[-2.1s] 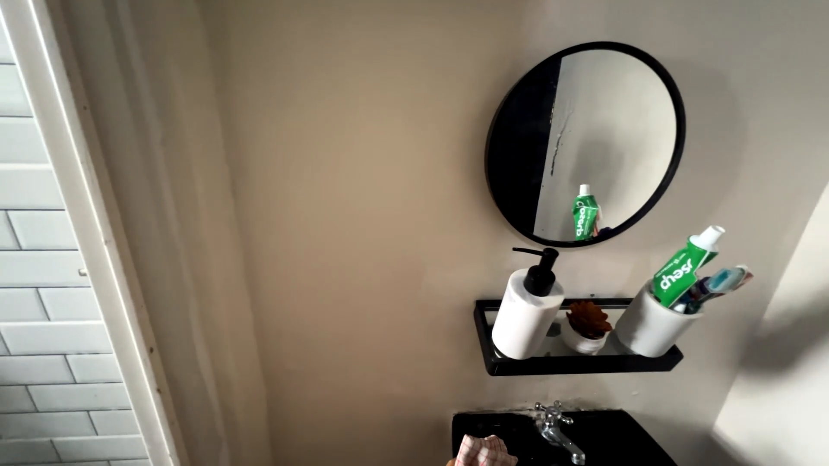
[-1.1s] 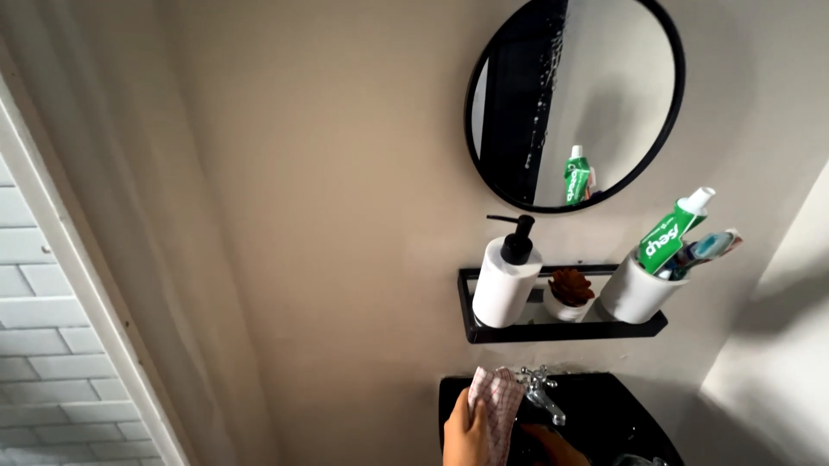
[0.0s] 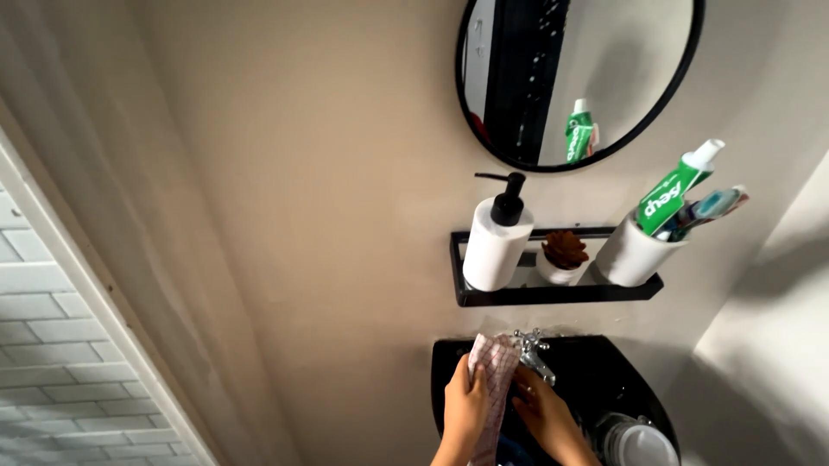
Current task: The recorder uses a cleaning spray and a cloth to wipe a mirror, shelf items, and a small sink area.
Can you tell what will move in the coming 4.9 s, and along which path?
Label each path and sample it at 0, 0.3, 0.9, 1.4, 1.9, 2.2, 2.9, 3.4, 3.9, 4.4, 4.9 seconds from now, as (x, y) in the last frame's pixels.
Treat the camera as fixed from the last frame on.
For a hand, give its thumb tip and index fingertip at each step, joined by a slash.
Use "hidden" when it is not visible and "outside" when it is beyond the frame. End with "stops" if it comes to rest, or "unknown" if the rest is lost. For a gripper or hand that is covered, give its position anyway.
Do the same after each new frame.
pink checked cloth: (494, 388) (493, 385) (495, 376) (556, 321) (625, 124) (596, 38) (598, 8) (513, 44) (581, 17) (630, 18) (559, 35)
left hand: (482, 371)/(476, 356) (479, 361)/(478, 348) (491, 340)/(496, 333) (444, 281)/(462, 285) (441, 140)/(454, 132) (466, 64)/(458, 13) (462, 43)/outside (461, 48)/(460, 8) (459, 44)/outside stops
right hand: (517, 408)/(514, 368) (501, 398)/(524, 346) (488, 369)/(504, 322) (573, 309)/(593, 279) (651, 112)/(695, 72) (628, 25)/outside outside (487, 33)/outside outside outside (528, 16)/outside

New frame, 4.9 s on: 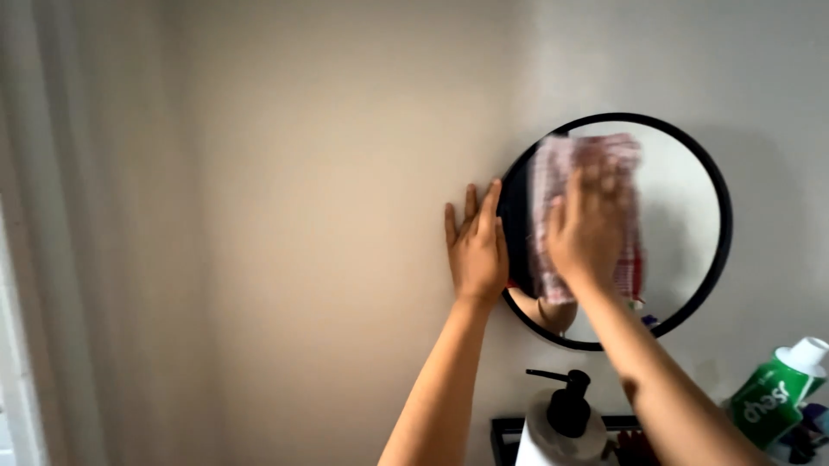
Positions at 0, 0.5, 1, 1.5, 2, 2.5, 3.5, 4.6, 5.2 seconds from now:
pink checked cloth: (586, 214) (656, 233) (643, 241) (580, 255) (628, 250) (563, 272) (566, 283) (645, 299) (633, 291)
right hand: (553, 197)/(576, 156) (640, 211)/(677, 174) (621, 217)/(661, 182) (554, 238)/(564, 200) (607, 227)/(636, 193) (536, 268)/(532, 231) (527, 287)/(526, 247) (617, 276)/(652, 243) (610, 269)/(644, 239)

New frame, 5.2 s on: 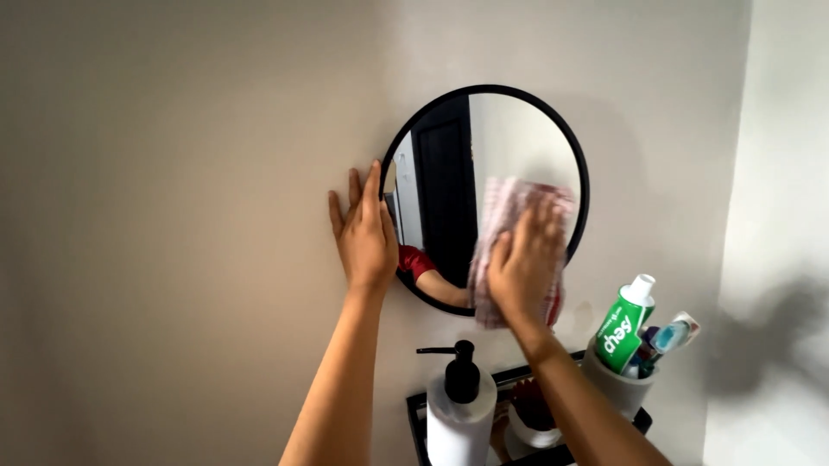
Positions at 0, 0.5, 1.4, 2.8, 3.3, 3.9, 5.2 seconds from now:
pink checked cloth: (521, 251) (470, 208) (458, 175) (475, 199) (515, 205) (501, 230) (493, 268)
right hand: (500, 233)/(524, 202) (441, 197)/(452, 161) (425, 159)/(440, 121) (449, 186)/(460, 150) (489, 187)/(511, 156) (473, 218)/(484, 182) (463, 266)/(468, 223)

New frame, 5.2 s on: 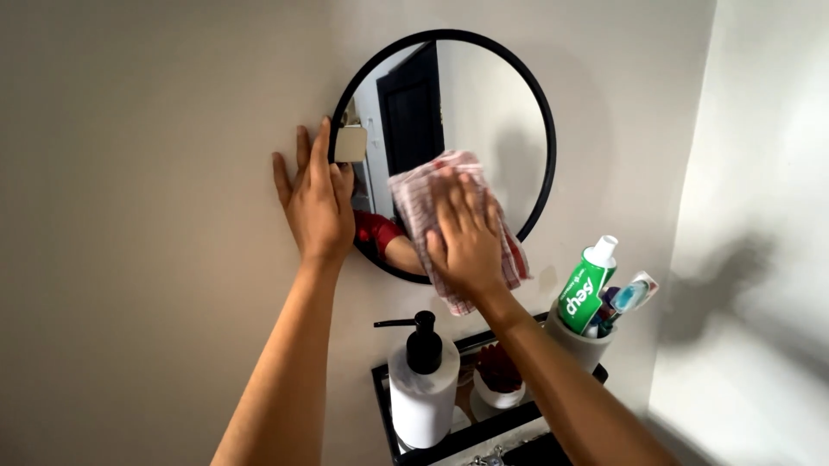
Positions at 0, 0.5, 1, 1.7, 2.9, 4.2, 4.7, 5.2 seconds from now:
pink checked cloth: (456, 230) (494, 229) (470, 258) (436, 263) outside outside outside outside
white soap dispenser with black pump: (424, 386) (424, 386) (424, 386) (424, 386) (423, 387) (329, 384) (336, 400) (335, 414)
left hand: (330, 167)/(324, 119) (331, 167)/(325, 120) (332, 168)/(327, 122) (332, 169)/(323, 124) (458, 429)/(386, 362) (393, 383)/(314, 337) (404, 392)/(328, 341) (405, 397)/(327, 347)
right hand: (425, 229)/(429, 183) (479, 211)/(519, 181) (472, 249)/(481, 223) (422, 253)/(402, 248) (507, 427)/(510, 395) (437, 396)/(434, 401) (418, 407)/(414, 399) (429, 401)/(432, 385)

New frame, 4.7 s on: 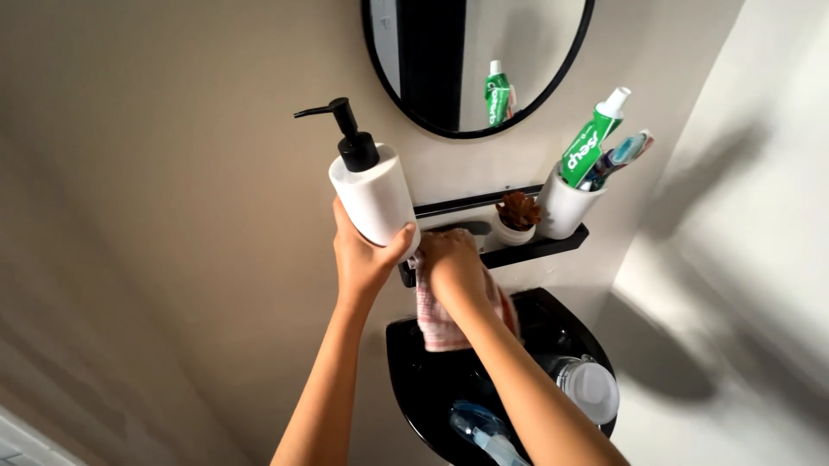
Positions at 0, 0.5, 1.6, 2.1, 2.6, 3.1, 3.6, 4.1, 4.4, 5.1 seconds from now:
pink checked cloth: (451, 308) (436, 306) (471, 335) (507, 339) (519, 328) (486, 318) (510, 288) (513, 283) (505, 294) (511, 316)
white soap dispenser with black pump: (372, 192) (370, 196) (430, 207) (419, 217) stops
small reddish succulent in white pot: (517, 217) (517, 217) (517, 217) (517, 217) (512, 221) (495, 232) (492, 231) (493, 241) (489, 240) (489, 211)
left hand: (417, 223)/(351, 180) (417, 227)/(350, 186) (457, 242)/(405, 193) (498, 264)/(494, 239) (511, 250)/(491, 197) (507, 251)/(465, 204) (510, 254)/(469, 205) (513, 260)/(472, 213) (510, 260)/(470, 213) (515, 230)/(477, 188)
right hand: (423, 252)/(419, 248) (433, 247)/(437, 236) (509, 284)/(509, 275) (547, 290)/(545, 283) (565, 282)/(566, 271) (480, 249)/(478, 235) (465, 240)/(486, 213) (474, 223)/(480, 207) (479, 232)/(481, 228) (522, 256)/(515, 247)

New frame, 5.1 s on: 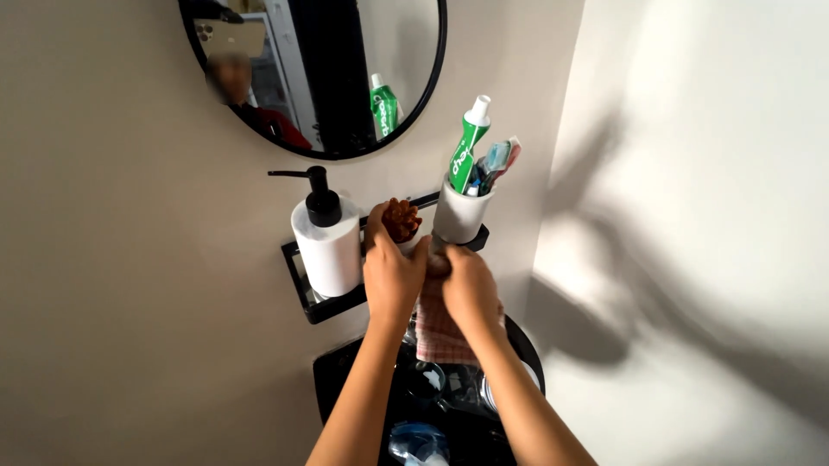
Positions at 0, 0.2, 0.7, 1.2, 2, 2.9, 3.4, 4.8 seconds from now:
pink checked cloth: (443, 324) (459, 316) (494, 294) (522, 271) (459, 276) (471, 280) (495, 278) (492, 290)
white cup with toothpaste and toothbrushes: (461, 211) (461, 211) (461, 211) (510, 197) (507, 158) (510, 171) (520, 193) (529, 201)
left hand: (430, 240)/(386, 204) (424, 246)/(385, 211) (451, 254)/(415, 193) (496, 205)/(436, 161) (482, 166)/(404, 115) (481, 173)/(405, 120) (494, 194)/(425, 147) (496, 223)/(452, 174)
right hand: (444, 262)/(437, 254) (476, 264)/(462, 255) (522, 251)/(509, 234) (552, 226)/(550, 216) (441, 236)/(440, 227) (460, 241)/(455, 246) (505, 242)/(486, 227) (507, 253)/(497, 245)

